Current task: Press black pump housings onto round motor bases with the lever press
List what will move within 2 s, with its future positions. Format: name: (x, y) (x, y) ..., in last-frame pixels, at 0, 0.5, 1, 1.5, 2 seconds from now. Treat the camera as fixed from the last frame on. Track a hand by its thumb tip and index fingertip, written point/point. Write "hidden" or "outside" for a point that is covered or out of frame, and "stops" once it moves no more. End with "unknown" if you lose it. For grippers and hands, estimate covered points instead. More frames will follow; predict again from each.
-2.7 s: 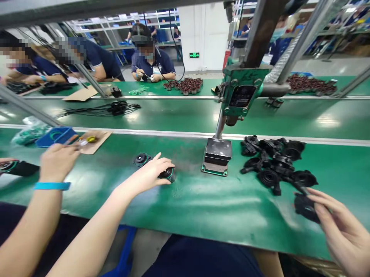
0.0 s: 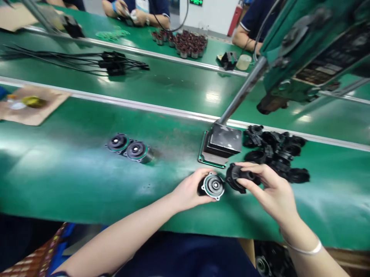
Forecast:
black pump housing: (240, 178) (220, 186) stops
right hand: (241, 183)/(244, 174) (217, 192)/(221, 182) (218, 198)/(219, 182) (218, 194)/(220, 182) (217, 192)/(221, 182)

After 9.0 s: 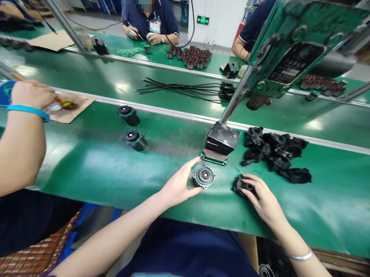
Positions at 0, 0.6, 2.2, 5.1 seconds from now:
round black motor base: (203, 177) (214, 180) (213, 180) (229, 160)
black pump housing: (243, 185) (226, 178) (222, 178) (245, 161)
left hand: (202, 189)/(200, 160) (221, 193)/(220, 167) (221, 193)/(220, 165) (238, 174)/(246, 150)
right hand: (244, 191)/(243, 182) (225, 182)/(227, 172) (223, 183)/(223, 172) unknown

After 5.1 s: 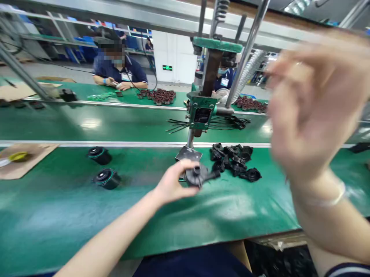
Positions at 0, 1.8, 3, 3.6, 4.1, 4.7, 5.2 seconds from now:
round black motor base: (107, 178) (105, 180) (182, 195) (177, 196) (177, 196) (179, 201) (180, 200)
black pump housing: hidden hidden (196, 188) (186, 191) (186, 192) stops
left hand: (198, 187)/(198, 166) (119, 185)/(109, 159) (188, 208)/(185, 176) (186, 208)/(186, 176) (186, 208)/(187, 177) (190, 208)/(187, 188) (190, 208)/(187, 189)

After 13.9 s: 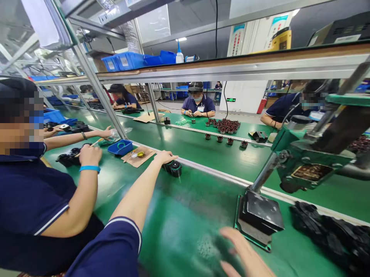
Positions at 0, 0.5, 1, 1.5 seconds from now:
round black motor base: (175, 168) (179, 171) (192, 224) (232, 247)
round black motor base: (166, 164) (170, 169) (177, 212) (186, 215)
left hand: (177, 157)/(172, 157) (178, 162)/(174, 164) (188, 213)/(184, 196) (236, 263)/(243, 238)
right hand: (213, 247)/(210, 221) (174, 179)/(182, 164) (189, 239)/(198, 208) outside

